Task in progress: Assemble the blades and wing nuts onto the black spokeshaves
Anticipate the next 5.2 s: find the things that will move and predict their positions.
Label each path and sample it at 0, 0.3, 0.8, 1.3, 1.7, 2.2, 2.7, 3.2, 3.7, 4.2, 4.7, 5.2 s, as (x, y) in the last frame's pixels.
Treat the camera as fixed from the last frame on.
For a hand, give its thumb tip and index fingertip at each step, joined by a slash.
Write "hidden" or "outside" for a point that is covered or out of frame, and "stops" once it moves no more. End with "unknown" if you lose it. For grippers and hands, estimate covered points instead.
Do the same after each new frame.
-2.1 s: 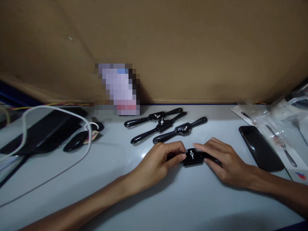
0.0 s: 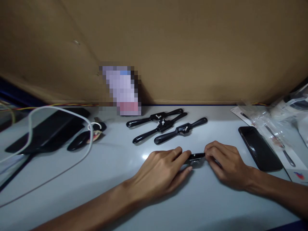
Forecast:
black spokeshave: (196, 157) (195, 158) (196, 165) (195, 166) (196, 167) (196, 169) (195, 166) (196, 161) (198, 161) (195, 161) (194, 159) (196, 164)
left hand: (191, 163)/(187, 159) (193, 166)/(180, 164) (194, 171)/(180, 171) (193, 173)/(184, 170) (194, 173)/(183, 172) (195, 176)/(183, 174) (194, 173)/(183, 169) (189, 164)/(193, 151) (194, 171)/(196, 152) (188, 166)/(195, 150) (189, 167)/(194, 154) (193, 173)/(198, 157)
right hand: (212, 154)/(206, 162) (208, 156)/(201, 156) (196, 169)/(202, 169) (197, 171)/(206, 169) (195, 172)/(206, 170) (198, 172)/(208, 171) (197, 172)/(205, 171) (204, 169)/(206, 164) (207, 178)/(207, 166) (205, 172)/(206, 164) (201, 165)/(200, 159) (201, 164)/(200, 160)

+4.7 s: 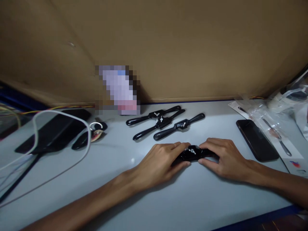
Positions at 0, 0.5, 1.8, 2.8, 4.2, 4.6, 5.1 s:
black spokeshave: (193, 153) (194, 157) (199, 165) (194, 159) stops
left hand: (188, 161)/(192, 149) (192, 166)/(195, 151) (192, 170)/(200, 156) (189, 168)/(193, 153) (191, 169)/(190, 159) stops
right hand: (199, 158)/(198, 152) (199, 157)/(198, 153) (204, 151)/(210, 163) (200, 163)/(196, 162) (200, 163)/(199, 161) (200, 167)/(196, 165) (200, 162)/(197, 156)

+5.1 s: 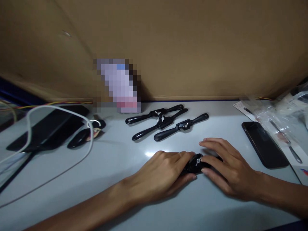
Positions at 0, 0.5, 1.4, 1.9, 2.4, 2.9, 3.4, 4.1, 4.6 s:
black spokeshave: (197, 164) (199, 171) (202, 174) (199, 174) (197, 170) (200, 159) (198, 158) (198, 149) (215, 122)
black spokeshave: (184, 126) (184, 126) (184, 126) (184, 126) (184, 126) (184, 126) (184, 126) (184, 127) (180, 131)
steel spokeshave blade: hidden hidden hidden hidden hidden hidden (207, 140) (209, 113) (209, 113)
black blade cap: hidden hidden hidden hidden hidden (199, 156) (211, 136) (225, 134) (226, 121)
left hand: (193, 174)/(193, 162) (194, 178)/(198, 164) (194, 180)/(203, 160) (193, 179)/(199, 162) (192, 177)/(197, 161) (189, 166)/(193, 151) (189, 165)/(193, 151) (187, 147)/(184, 127) (177, 150)/(189, 137)
right hand: (204, 167)/(200, 160) (197, 176)/(198, 165) (207, 161)/(206, 165) (205, 174)/(201, 171) (199, 168)/(201, 170) (206, 145)/(200, 140) (211, 134)/(211, 136) (196, 176)/(190, 157) (205, 147)/(207, 128)

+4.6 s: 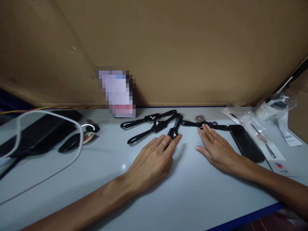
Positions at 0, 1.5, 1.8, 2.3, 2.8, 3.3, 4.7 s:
black spokeshave: (173, 133) (194, 160) (193, 162) (194, 156) stops
left hand: (170, 151)/(181, 138) (182, 173)/(190, 165) (183, 174)/(191, 165) (175, 166)/(189, 155) stops
right hand: (196, 148)/(198, 131) (194, 164)/(196, 166) (197, 163)/(194, 166) (201, 153)/(195, 156) (204, 153)/(192, 161) (204, 151)/(192, 158) (192, 163)/(188, 155)

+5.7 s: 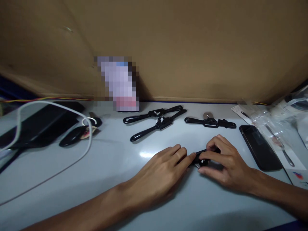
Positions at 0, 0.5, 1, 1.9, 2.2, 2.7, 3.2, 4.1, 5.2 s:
black spokeshave: (202, 159) (202, 164) (203, 163) (202, 160) (202, 161) (202, 161) (201, 157) (205, 134) (205, 134)
black spokeshave: (164, 123) (164, 123) (164, 123) (164, 123) (165, 124) (174, 135) (171, 128) (194, 168) (201, 171)
black cap with blade and wing nut: hidden (202, 165) (203, 164) (207, 140) (207, 140) (205, 125) stops
left hand: (181, 169)/(197, 157) (185, 169)/(197, 162) (186, 168)/(198, 160) (187, 157)/(191, 149) (178, 141)/(177, 129) (175, 139)/(172, 129) (174, 136)/(171, 126) (193, 175)/(195, 158) (188, 174)/(189, 182)
right hand: (198, 166)/(198, 161) (205, 163)/(196, 163) (200, 168)/(200, 166) (212, 139)/(208, 141) (208, 146)/(204, 144) (198, 169)/(195, 161) (205, 162)/(195, 161) (197, 168)/(201, 166) (205, 163)/(203, 169)

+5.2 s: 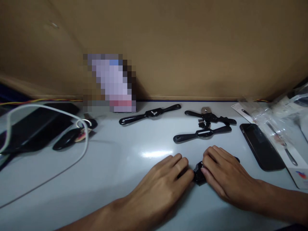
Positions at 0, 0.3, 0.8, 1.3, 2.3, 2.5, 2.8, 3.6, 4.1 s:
black spokeshave: (201, 173) (201, 162) stops
left hand: (187, 176)/(189, 184) (182, 165)/(188, 167) stops
right hand: (205, 164)/(203, 170) (214, 147)/(207, 149) (217, 155)/(197, 133) (217, 156)/(204, 159) (215, 155)/(206, 153) (216, 158)/(215, 165) (215, 163)/(206, 171) (216, 154)/(201, 155) (216, 155)/(199, 148)

